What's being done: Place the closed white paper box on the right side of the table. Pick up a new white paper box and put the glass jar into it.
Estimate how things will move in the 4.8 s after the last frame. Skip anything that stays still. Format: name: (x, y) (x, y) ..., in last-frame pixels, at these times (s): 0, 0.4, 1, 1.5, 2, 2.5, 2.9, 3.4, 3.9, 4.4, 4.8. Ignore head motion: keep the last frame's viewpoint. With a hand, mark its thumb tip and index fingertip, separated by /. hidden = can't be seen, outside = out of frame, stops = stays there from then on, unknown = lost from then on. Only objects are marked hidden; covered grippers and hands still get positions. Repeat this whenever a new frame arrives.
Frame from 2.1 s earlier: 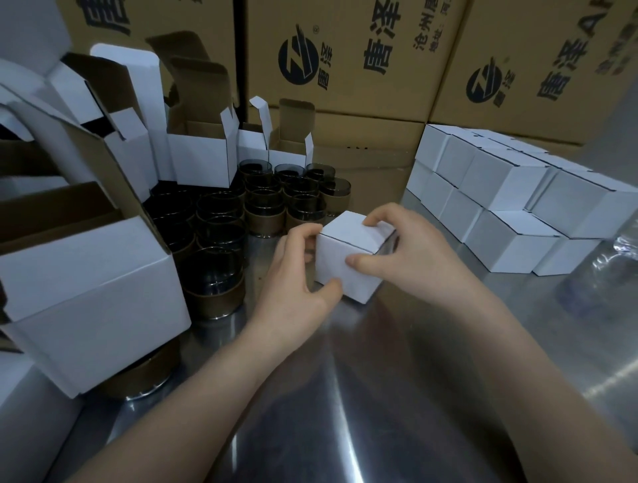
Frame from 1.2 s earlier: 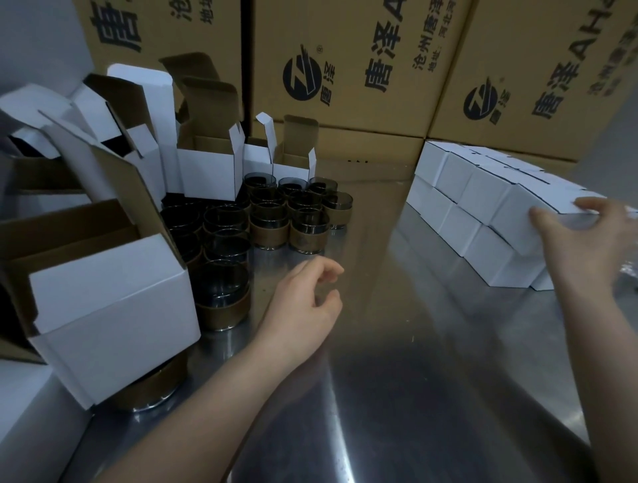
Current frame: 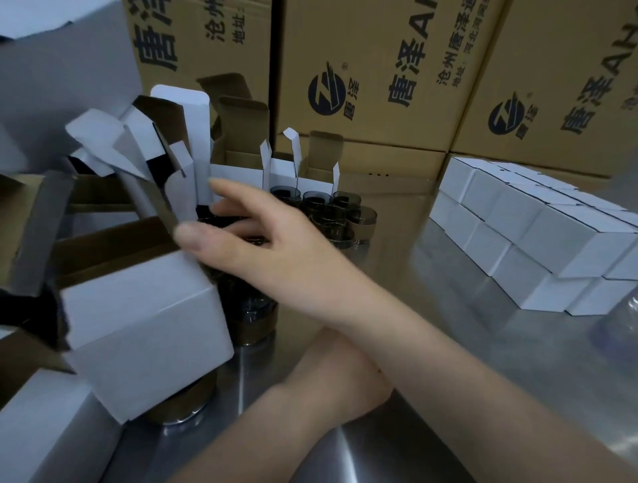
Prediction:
small white paper box: (140, 319) (152, 306) (307, 267) (388, 256) (359, 285) (345, 283) (341, 281) (341, 281) (344, 279) (347, 282) (348, 291)
glass jar with brown band: (340, 237) (340, 237) (340, 237) (340, 237) hidden hidden hidden hidden (393, 222) (420, 198) (365, 228)
right hand: (185, 232)/(207, 176) (195, 205)/(177, 243) (365, 174)/(362, 213) (430, 187)/(411, 209) (382, 217)/(361, 218) (375, 223)/(361, 217) (336, 236)/(341, 220) (345, 231)/(362, 214) (408, 209)/(392, 211) (445, 183)/(409, 171) (391, 219)/(358, 184)

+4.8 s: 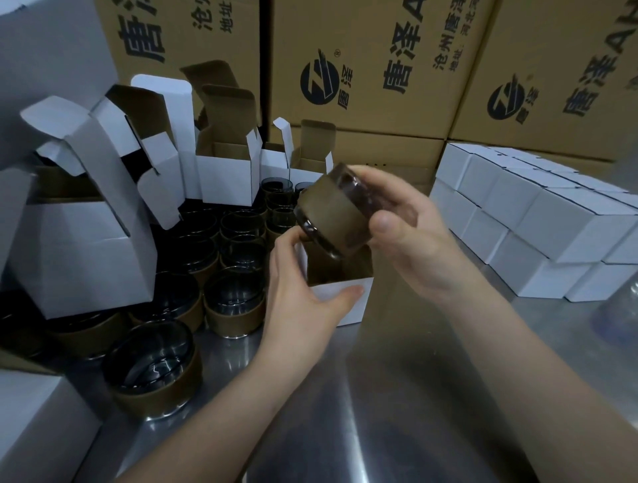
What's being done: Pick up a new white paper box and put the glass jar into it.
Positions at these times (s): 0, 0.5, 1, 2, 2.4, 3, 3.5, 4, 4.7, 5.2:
glass jar with brown band: (337, 212) (344, 230) (340, 239) (333, 259) (331, 265) (341, 272) (341, 272) hidden hidden hidden
left hand: (363, 286)/(320, 225) (363, 289)/(315, 226) (362, 292)/(311, 225) (364, 293)/(318, 224) (359, 293)/(318, 224) (359, 289)/(321, 225) (337, 259)/(345, 242) (325, 266)/(304, 209) (313, 262)/(341, 248) (357, 291)/(331, 243)
right hand: (371, 204)/(342, 170) (346, 246)/(349, 186) (339, 262)/(352, 203) (309, 279)/(339, 261) (313, 285)/(353, 257) (321, 258)/(324, 236) (358, 246)/(351, 221) (347, 256)/(338, 228) (359, 248)/(331, 245) (359, 299)/(338, 243)

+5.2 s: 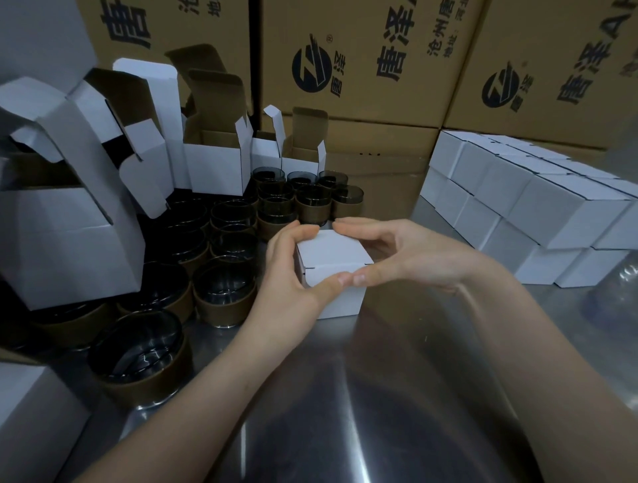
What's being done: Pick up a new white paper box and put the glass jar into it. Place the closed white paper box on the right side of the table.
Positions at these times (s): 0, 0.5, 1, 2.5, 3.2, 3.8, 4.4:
small white paper box: (334, 274) (336, 275) (336, 276) (336, 276) (332, 269) (384, 249) (402, 203)
left hand: (348, 278)/(322, 230) (351, 265)/(335, 233) (348, 256)/(333, 234) (336, 260)/(331, 228) (332, 256)/(315, 227) (342, 270)/(349, 261) (370, 308)/(378, 312)
right hand: (350, 286)/(330, 232) (352, 272)/(332, 229) (347, 274)/(331, 231) (345, 269)/(319, 229) (322, 292)/(312, 240) (380, 252)/(386, 225) (415, 200)/(417, 197)

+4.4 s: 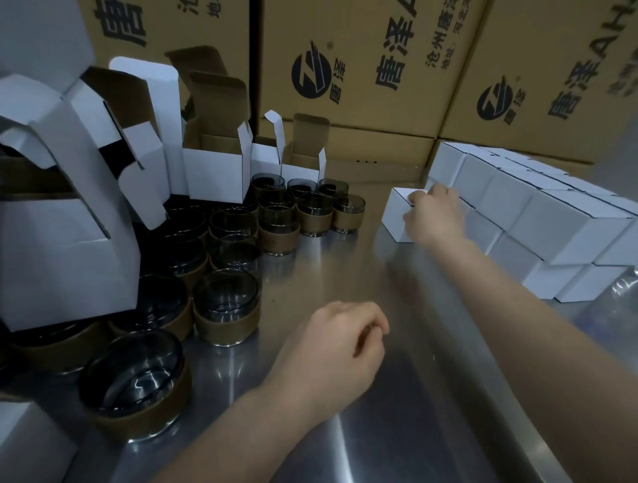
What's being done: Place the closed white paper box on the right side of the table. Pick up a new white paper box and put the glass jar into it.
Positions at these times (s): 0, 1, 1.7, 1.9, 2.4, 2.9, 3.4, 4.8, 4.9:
small white paper box: (405, 214) (409, 195) (420, 195) stops
small white paper box: (216, 160) (216, 160) (216, 160) (216, 158) (276, 153) (357, 219) (334, 253) (323, 256) (323, 255)
glass jar with brown band: (348, 213) (348, 213) (348, 213) (348, 213) (348, 213) (348, 213) (348, 213) (356, 207) (362, 207)
left hand: (380, 327)/(387, 330) (394, 340)/(402, 327) (385, 332)/(397, 323) (382, 333)/(391, 353) (360, 311)/(373, 288) (360, 295)/(332, 232) (356, 286)/(284, 222) (335, 291)/(277, 233) (334, 293)/(275, 228)
right hand: (417, 211)/(419, 209) (411, 204)/(423, 196) (216, 148)/(219, 130) (215, 150)/(235, 140) (303, 150)/(316, 128) (403, 223)/(399, 185) (392, 254)/(370, 230) (351, 198)/(372, 198) (364, 194)/(377, 199)

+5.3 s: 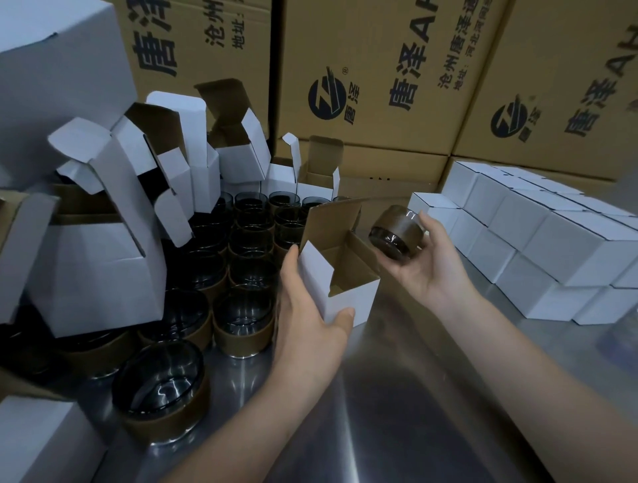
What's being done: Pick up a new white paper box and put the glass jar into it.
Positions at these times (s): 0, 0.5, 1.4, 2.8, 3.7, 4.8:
small white paper box: (340, 274) (343, 274) (348, 287) (361, 299) (368, 307) (368, 301)
glass jar with brown band: (398, 233) (400, 247) (373, 234) (363, 266) (361, 281) (365, 289)
left hand: (348, 311)/(298, 239) (356, 305)/(308, 232) (361, 308)/(330, 241) (373, 316)/(348, 247) (380, 326)/(360, 260) (369, 321)/(353, 250)
right hand: (411, 214)/(397, 222) (399, 229)/(391, 228) (387, 255)/(385, 196) (354, 286)/(359, 239) (355, 297)/(356, 267) (372, 245)/(365, 237)

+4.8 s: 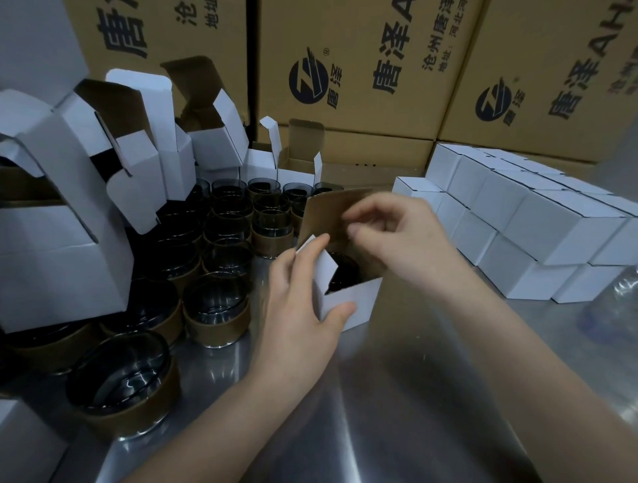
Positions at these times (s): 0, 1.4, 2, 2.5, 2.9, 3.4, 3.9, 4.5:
small white paper box: (346, 285) (334, 291) stops
left hand: (348, 305)/(329, 233) (320, 279)/(301, 215) (330, 279)/(327, 255) (352, 278)/(328, 260) (348, 294)/(324, 259) (352, 286)/(325, 247) (346, 272)/(321, 247) (340, 276)/(323, 248)
right hand: (349, 228)/(340, 219) (337, 257)/(329, 229) (356, 246)/(330, 241) (345, 257)/(327, 241) (345, 255)/(327, 244) (352, 281)/(328, 246) (351, 262)/(332, 243) (349, 278)/(329, 250)

